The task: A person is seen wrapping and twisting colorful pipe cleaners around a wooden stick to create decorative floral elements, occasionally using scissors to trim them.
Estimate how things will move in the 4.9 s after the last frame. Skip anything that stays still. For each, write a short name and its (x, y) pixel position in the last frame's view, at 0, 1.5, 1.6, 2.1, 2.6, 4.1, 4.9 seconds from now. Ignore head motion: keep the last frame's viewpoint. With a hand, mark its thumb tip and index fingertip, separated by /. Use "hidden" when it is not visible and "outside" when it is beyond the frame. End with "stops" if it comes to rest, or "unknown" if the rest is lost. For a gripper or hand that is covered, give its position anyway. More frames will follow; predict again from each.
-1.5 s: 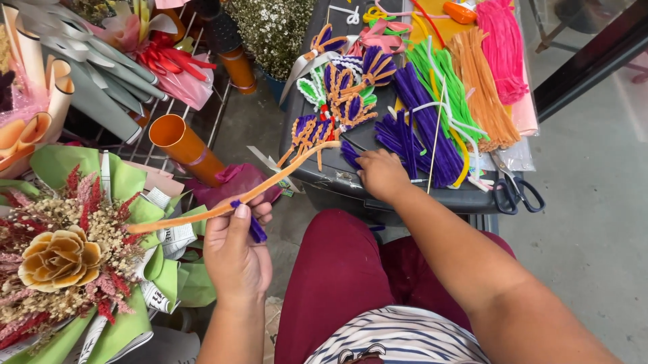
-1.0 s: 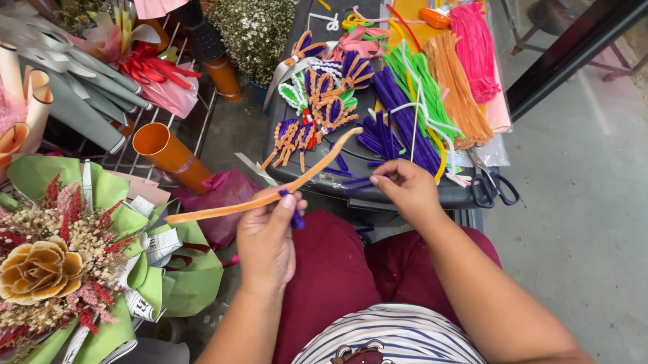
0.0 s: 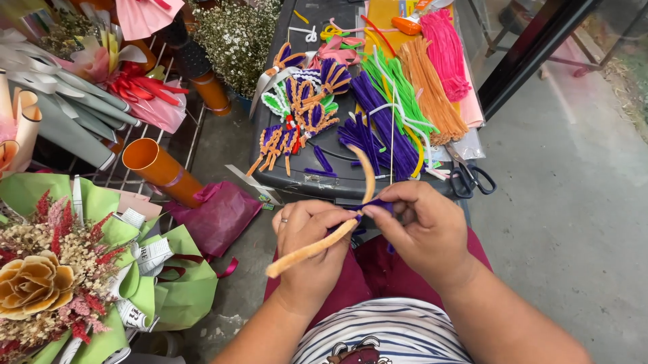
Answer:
long orange pipe cleaner with purple fringe: (357, 215) (353, 210) (354, 210) (351, 210) (360, 220) (363, 211) (340, 228)
short purple pipe cleaner piece: (379, 207) (359, 220) (358, 223) (357, 213) (367, 217) (363, 219) (347, 246)
left hand: (354, 221)/(356, 217) (352, 213)/(349, 222) (352, 213)/(352, 223) (353, 217)/(358, 203) (361, 221)/(364, 196) (363, 221)/(367, 226) (343, 237)/(346, 233)
right hand: (368, 211)/(385, 197) (370, 220)/(370, 214) (369, 216)/(364, 212) (363, 207)/(363, 204) (372, 220)/(368, 215) (371, 209)/(373, 211) (342, 222)/(337, 223)

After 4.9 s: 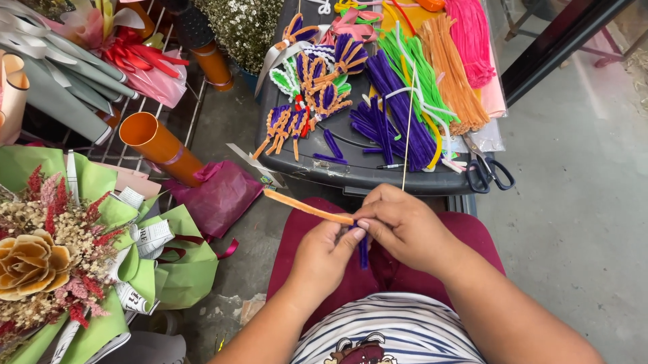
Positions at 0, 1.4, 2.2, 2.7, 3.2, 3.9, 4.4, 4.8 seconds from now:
long orange pipe cleaner with purple fringe: (355, 221) (288, 191) (294, 185) (336, 197) (383, 227) (381, 224) (371, 215) (370, 212)
short purple pipe cleaner piece: (362, 241) (306, 210) (313, 207) (346, 216) hidden hidden hidden hidden
short purple pipe cleaner piece: (329, 159) (322, 150) (367, 162) (413, 205) (420, 206) (396, 224) (390, 218) (384, 219)
left hand: (357, 231)/(360, 227) (294, 194)/(301, 188) (299, 188)/(304, 182) (342, 199)/(347, 193) (389, 230)/(390, 226) (384, 225)/(381, 217) (373, 217)/(370, 209) (372, 211)/(372, 204)
right hand: (360, 216)/(353, 217) (332, 163)/(323, 148) (374, 157)/(376, 151) (401, 205)/(397, 198) (417, 202)/(420, 176) (396, 228)/(392, 213) (389, 225)/(391, 200) (383, 224)/(381, 213)

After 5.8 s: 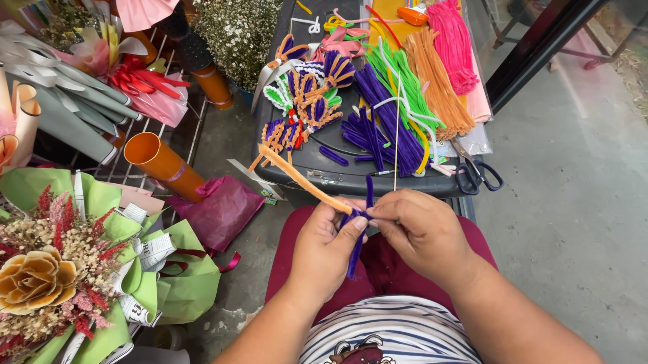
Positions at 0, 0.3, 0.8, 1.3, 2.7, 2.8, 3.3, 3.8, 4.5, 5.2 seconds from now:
long orange pipe cleaner with purple fringe: (354, 212) (357, 217) (357, 215) (365, 216) (372, 205) (371, 203) (360, 209) (340, 211) (250, 191) (336, 201)
short purple pipe cleaner piece: (364, 217) (368, 216) (375, 227) (376, 243) (384, 238) (383, 236) (372, 234) (347, 233) (277, 211) (357, 223)
short purple pipe cleaner piece: (333, 156) (333, 156) (333, 156) (333, 156) (333, 156) (333, 156) (333, 156) (333, 156) (334, 156) (383, 194)
left hand: (362, 215)/(361, 212) (364, 220)/(362, 214) (365, 223)/(365, 220) (373, 226)/(373, 222) (379, 232)/(382, 239) (380, 228)/(386, 233) (376, 225)/(368, 221) (352, 216)/(355, 207) (262, 192)/(265, 184) (343, 205)/(349, 200)
right hand: (372, 214)/(369, 214) (375, 221)/(374, 217) (380, 224)/(372, 220) (383, 228)/(385, 213) (376, 210)/(378, 210) (375, 206)/(379, 204) (380, 215)/(377, 217) (350, 216)/(354, 206) (332, 175)/(339, 165) (394, 195)/(397, 174)

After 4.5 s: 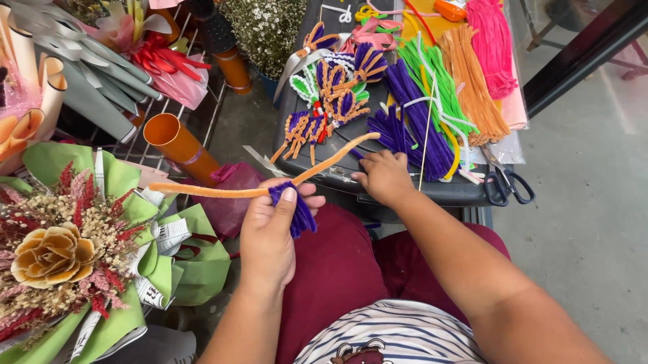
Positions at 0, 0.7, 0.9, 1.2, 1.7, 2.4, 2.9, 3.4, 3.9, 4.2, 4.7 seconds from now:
long orange pipe cleaner with purple fringe: (277, 187) (365, 205) (380, 216) (392, 222) (390, 227) (380, 222) (387, 224) (390, 222) (388, 217) (386, 215) (388, 222)
short purple pipe cleaner piece: (304, 210) (386, 230) hidden hidden hidden hidden hidden hidden hidden hidden hidden
short purple pipe cleaner piece: (358, 154) (422, 203) (441, 193) (439, 197) (412, 212) (401, 234) (400, 244) (405, 243) (402, 242) (395, 243) (408, 219)
left hand: (289, 190)/(293, 181) (373, 210)/(379, 205) (390, 219)/(394, 213) (398, 223)/(402, 214) (396, 223)/(393, 218) (390, 216)/(383, 213) (395, 225)/(390, 218) (399, 226)/(395, 220) (394, 222)/(391, 214) (392, 221)/(394, 216) (398, 221)/(396, 218)
right hand: (354, 173)/(361, 163) (433, 206)/(439, 184) (450, 188)/(452, 177) (445, 192)/(448, 170) (414, 213)/(405, 190) (398, 234)/(393, 205) (415, 223)/(407, 219) (414, 230)/(411, 224) (413, 223)/(409, 219) (413, 223)/(409, 223) (415, 222)/(417, 215)

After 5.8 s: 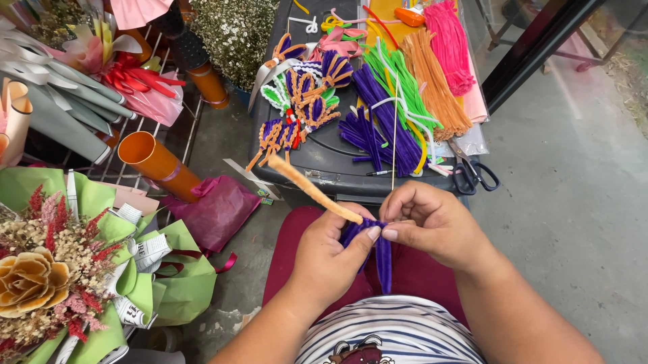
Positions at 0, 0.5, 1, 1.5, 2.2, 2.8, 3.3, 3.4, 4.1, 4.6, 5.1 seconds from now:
long orange pipe cleaner with purple fringe: (367, 221) (364, 206) (369, 214) (351, 199) (356, 234) (310, 223) (325, 210) (335, 207) (359, 203) (368, 197) (385, 206)
short purple pipe cleaner piece: (384, 255) (376, 222) (371, 219) (366, 216) (360, 251) (323, 249) (338, 233) (346, 216) (372, 221) (392, 205) hidden
thin wooden stick: (394, 135) (394, 135) (394, 135) (394, 135) (394, 135) (393, 135) (508, 127) (530, 116) (528, 175) (482, 221) (448, 228)
left hand: (375, 230)/(371, 221) (377, 225)/(380, 224) (386, 235)/(387, 247) (364, 211)/(375, 209) (353, 226)/(361, 224) (300, 214)/(297, 214) (308, 204)/(312, 191) (316, 202)/(317, 193) (345, 199)/(341, 195) (360, 202)/(357, 198) (377, 212)/(377, 210)
right hand: (386, 232)/(392, 219) (385, 211)/(377, 195) (365, 220)/(369, 217) (407, 204)/(402, 199) (372, 241)/(373, 241) (386, 180)/(384, 171) (424, 183)/(421, 176) (430, 184)/(424, 179) (438, 193)/(439, 190) (404, 209)/(402, 205) (394, 218)/(388, 196)

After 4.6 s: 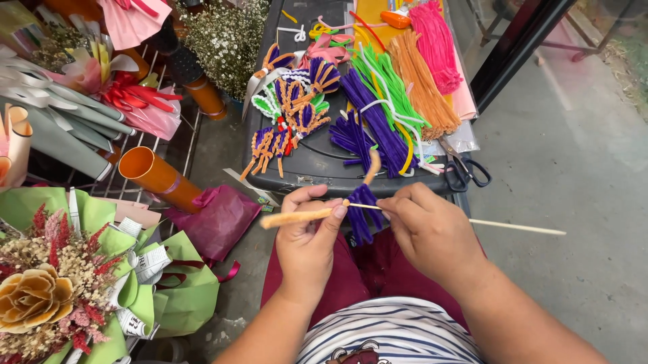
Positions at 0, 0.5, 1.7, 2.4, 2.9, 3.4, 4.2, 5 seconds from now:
long orange pipe cleaner with purple fringe: (349, 201) (365, 209) (383, 226) (392, 221) (392, 240) (394, 242) (398, 252) (389, 239)
thin wooden stick: (456, 219) (419, 228) (406, 232) (414, 224) (486, 233) (435, 241) (454, 243) (420, 245)
left hand: (342, 206)/(339, 203) (357, 216)/(356, 213) (366, 229)/(367, 225) (373, 245)/(389, 240) (374, 243)/(372, 255) (363, 234)/(366, 225) (365, 237)/(370, 233) (357, 250)/(359, 246)
right hand: (386, 210)/(384, 207) (374, 220)/(367, 199) (398, 233)/(388, 223) (409, 226)/(402, 217) (408, 245)/(395, 238) (410, 247)/(403, 241) (421, 256)/(407, 248) (408, 243)/(397, 236)

